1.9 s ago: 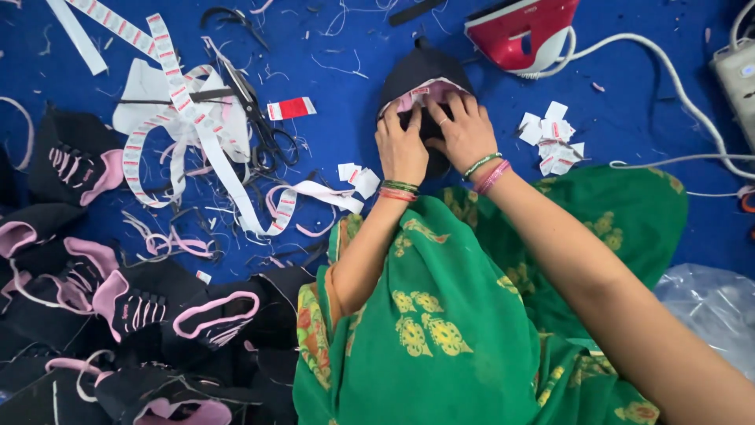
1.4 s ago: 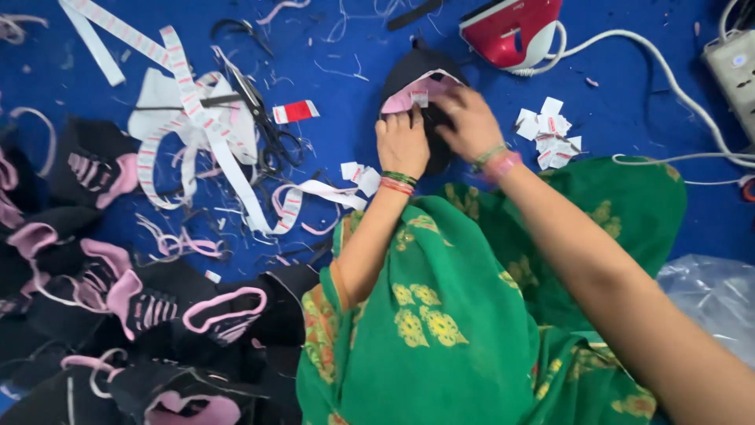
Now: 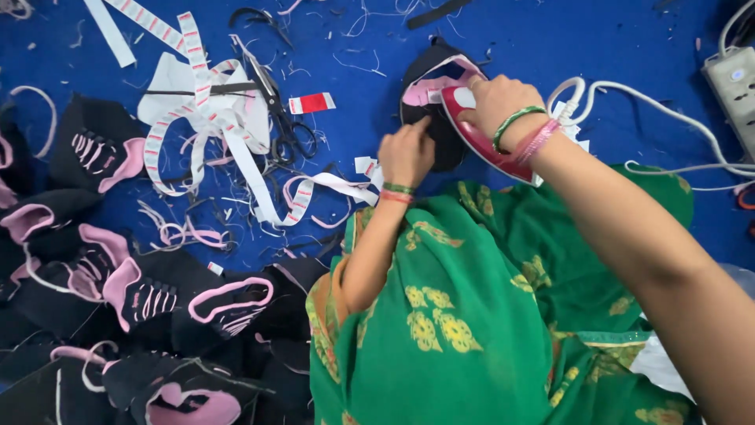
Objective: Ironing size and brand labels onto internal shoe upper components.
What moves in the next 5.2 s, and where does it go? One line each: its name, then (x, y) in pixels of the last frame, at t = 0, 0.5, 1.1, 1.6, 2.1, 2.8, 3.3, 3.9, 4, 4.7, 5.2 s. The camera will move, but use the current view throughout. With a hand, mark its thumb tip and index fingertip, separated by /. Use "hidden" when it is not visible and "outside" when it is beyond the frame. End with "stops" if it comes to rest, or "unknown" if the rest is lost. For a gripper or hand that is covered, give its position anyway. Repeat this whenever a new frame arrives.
red and white electric iron: (486, 128) (478, 119) (479, 120) (478, 115) (491, 142) (470, 138) (475, 145) (544, 152) (533, 70) (527, 84) (567, 83)
black shoe upper with pink lining: (226, 311) (226, 311) (226, 311) (226, 311) (226, 311) (226, 311) (226, 311) (226, 311) (226, 311) (206, 273) (426, 279)
left hand: (424, 142)/(427, 116) (424, 145)/(413, 100) (424, 144)/(414, 99) (420, 144)/(424, 105) (410, 145)/(412, 107) (416, 145)/(412, 108) (415, 150)/(422, 109) outside outside (160, 283)/(146, 275) (401, 286)/(382, 254)
right hand: (459, 116)/(473, 86) (445, 121)/(454, 90) (449, 122)/(464, 87) (447, 110)/(464, 81) (461, 130)/(479, 105) (444, 132)/(461, 99) (444, 137)/(460, 104) (535, 129)/(560, 108) (545, 88)/(568, 66) (535, 106)/(542, 82) (499, 338)/(495, 288)

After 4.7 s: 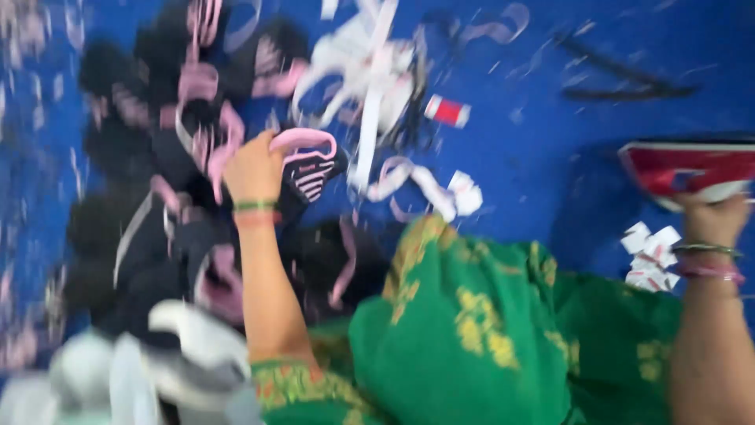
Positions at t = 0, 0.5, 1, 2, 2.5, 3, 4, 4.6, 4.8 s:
red and white electric iron: (690, 169) (740, 189) stops
black shoe upper with pink lining: (302, 168) (468, 289) (557, 186) (556, 172) (561, 175) (574, 178) (565, 179) stops
small white label: hidden hidden hidden hidden hidden (701, 245) (579, 169) (584, 168) (589, 167)
left hand: (283, 147)/(275, 135) (458, 273)/(457, 238) (525, 175)/(535, 158) (564, 206)/(584, 166) (570, 205)/(592, 166) (577, 198)/(600, 180) (572, 162)/(576, 154) (577, 166)/(569, 161) (566, 186)/(583, 168)
right hand: (672, 199)/(695, 181) (518, 370)/(546, 324) (569, 215)/(581, 205) (602, 235)/(623, 219) (680, 254)/(698, 252) (696, 249)/(712, 251) (570, 208)/(599, 176) (561, 216)/(595, 173) (560, 216)/(592, 173)

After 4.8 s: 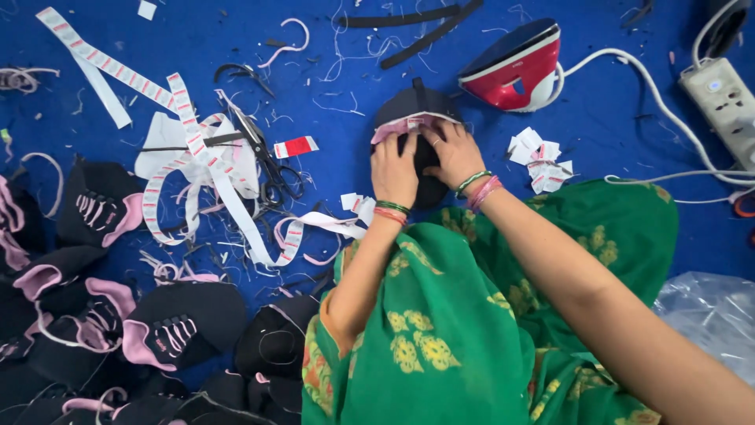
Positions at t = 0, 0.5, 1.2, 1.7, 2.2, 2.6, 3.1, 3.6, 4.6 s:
red and white electric iron: (516, 71) (516, 71) (516, 71) (518, 78) (467, 158) (458, 150) (450, 144) (439, 145) (440, 168)
left hand: (410, 151)/(410, 128) (408, 154)/(410, 126) (410, 161)/(409, 124) (415, 161)/(416, 123) (416, 157)/(415, 120) (417, 161)/(412, 121) (405, 164)/(400, 136) (408, 173)/(384, 131) (400, 181)/(376, 138)
right hand: (428, 174)/(422, 126) (428, 171)/(421, 123) (431, 164)/(427, 122) (522, 98)/(550, 75) (454, 153)/(463, 116) (439, 141)/(450, 109) (432, 140)/(442, 114) (417, 137)/(428, 112) (406, 142)/(410, 122)

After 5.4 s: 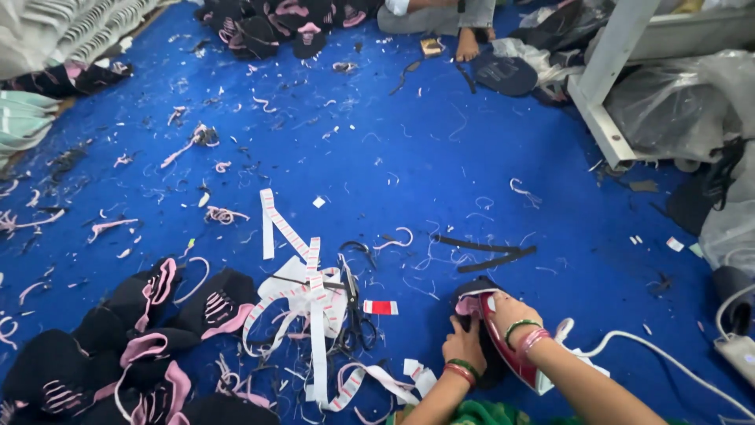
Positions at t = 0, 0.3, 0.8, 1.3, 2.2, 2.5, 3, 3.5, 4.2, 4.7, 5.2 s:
red and white electric iron: (513, 339) (522, 348) (510, 342) (525, 350) (592, 306) (571, 247) (565, 256) (570, 271) stops
black shoe upper with pink lining: (481, 325) (481, 323) (480, 325) (476, 321) (487, 210) hidden hidden hidden hidden hidden hidden
black shoe upper with pink lining: hidden hidden hidden hidden hidden hidden hidden hidden (423, 281) (486, 333) (479, 337)
small white label: hidden (475, 309) (475, 309) (475, 309) (478, 203) hidden hidden hidden hidden hidden hidden
left hand: (475, 354)/(473, 311) (472, 348)/(469, 310) (470, 349)/(468, 310) (460, 342)/(466, 311) (445, 216)/(454, 198) (328, 305)/(314, 318) unknown
right hand: (491, 312)/(499, 302) (500, 329)/(508, 315) (485, 314)/(492, 301) (496, 328)/(504, 311) (564, 289)/(581, 279) (564, 269)/(577, 257) (555, 283)/(572, 271) (548, 337)/(552, 330) (429, 358)/(439, 300) (507, 343)/(511, 329) (494, 336)/(494, 309)

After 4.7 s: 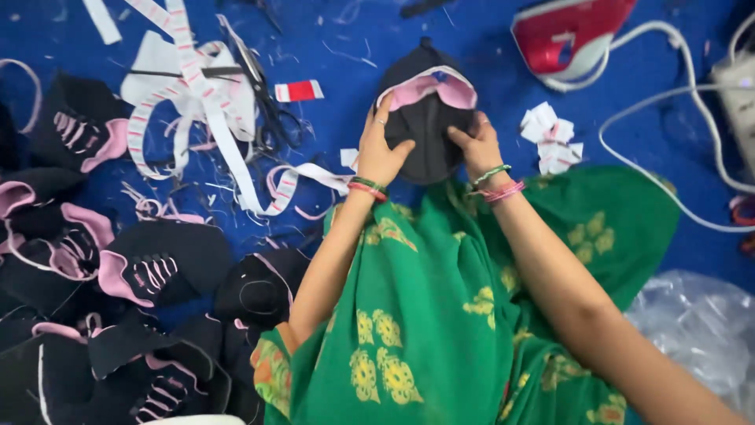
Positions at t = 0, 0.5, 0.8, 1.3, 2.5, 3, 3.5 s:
small white label: hidden hidden hidden (363, 168) (429, 91) hidden hidden
left hand: (411, 146)/(390, 93) (407, 153)/(391, 109) (352, 153)/(360, 138) (360, 177)/(361, 169) (419, 94)/(424, 84) (419, 132)/(418, 100) (417, 140)/(417, 102)
right hand: (452, 134)/(456, 113) (436, 129)/(436, 95) (434, 124)/(425, 98) (440, 127)/(429, 94) (446, 126)/(431, 94) (441, 127)/(425, 99) (448, 134)/(430, 104)

